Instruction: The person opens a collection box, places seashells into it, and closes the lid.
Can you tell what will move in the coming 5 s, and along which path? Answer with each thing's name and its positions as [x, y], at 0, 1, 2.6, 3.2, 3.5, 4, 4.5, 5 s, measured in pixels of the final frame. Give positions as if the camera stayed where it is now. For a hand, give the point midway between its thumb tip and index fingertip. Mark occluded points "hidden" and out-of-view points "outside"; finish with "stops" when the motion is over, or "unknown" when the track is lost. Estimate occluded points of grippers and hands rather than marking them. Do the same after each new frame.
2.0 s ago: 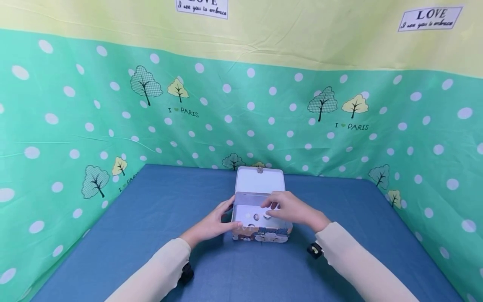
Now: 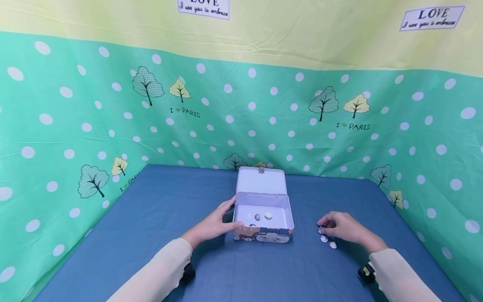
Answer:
small dark-edged seashell: [322, 228] [323, 222] [278, 209] [267, 214] [265, 215] [266, 226] stops
right hand: [319, 232] [319, 224] [274, 211] [263, 217] [261, 218] [262, 217] [268, 218] [285, 217]

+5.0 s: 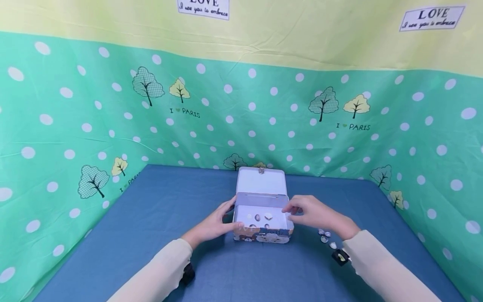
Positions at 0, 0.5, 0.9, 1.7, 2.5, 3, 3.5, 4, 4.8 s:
small gray seashell: [321, 232] [321, 232] [321, 231] [320, 231] [314, 221] [304, 214] [283, 211] [267, 215] [261, 222]
right hand: [285, 218] [306, 223] [313, 231] [315, 234] [310, 222] [299, 217] [278, 215] [263, 218] [261, 218]

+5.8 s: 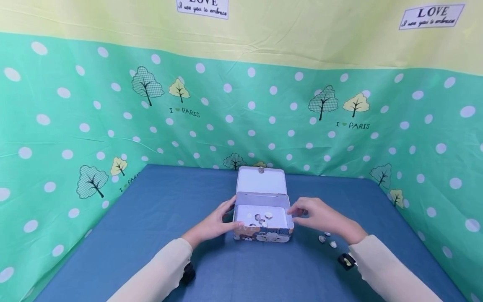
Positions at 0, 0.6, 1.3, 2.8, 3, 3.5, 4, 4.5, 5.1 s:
pale lilac seashell: [321, 239] [321, 239] [321, 239] [313, 217] [310, 215] [293, 211] [280, 211] [275, 214] [273, 217]
right hand: [290, 219] [308, 227] [316, 242] [309, 220] [305, 217] [289, 214] [275, 215] [271, 218] [269, 218]

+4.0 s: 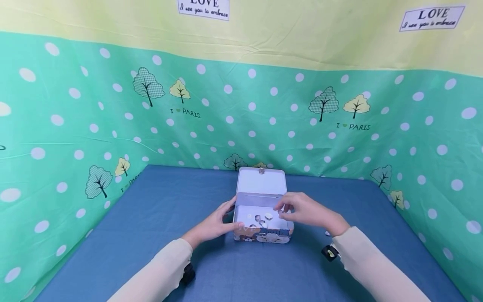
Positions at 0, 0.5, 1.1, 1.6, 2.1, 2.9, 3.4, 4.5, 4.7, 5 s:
pale lilac seashell: [280, 212] [276, 215] [274, 218] [269, 224] stops
right hand: [275, 216] [271, 219] [269, 219] [271, 218] [281, 218] [308, 223] [319, 232] [324, 237] [324, 236] [322, 233]

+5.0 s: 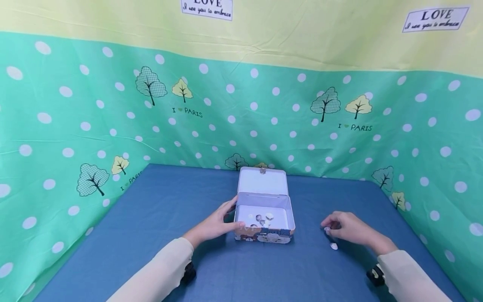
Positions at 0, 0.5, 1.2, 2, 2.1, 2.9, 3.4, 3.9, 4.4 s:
small whitish seashell: [328, 229] [321, 221] [301, 211] [280, 211] [278, 212] [278, 214] [281, 217] stops
right hand: [322, 233] [316, 223] [297, 215] [275, 215] [274, 215] [273, 216] [277, 215] [289, 216] [308, 226]

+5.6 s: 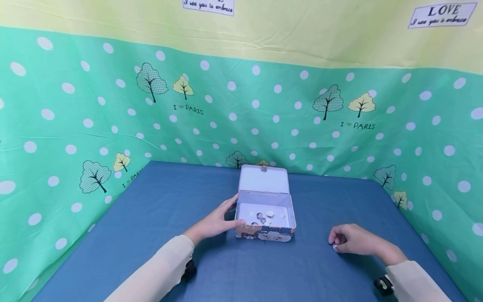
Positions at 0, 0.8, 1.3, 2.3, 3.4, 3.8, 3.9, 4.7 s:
white seashell: [335, 246] [336, 247] [335, 246] [334, 244] [295, 213] [286, 211] [284, 211] [278, 210]
right hand: [333, 251] [335, 253] [334, 250] [331, 247] [291, 215] [282, 214] [281, 214] [279, 212]

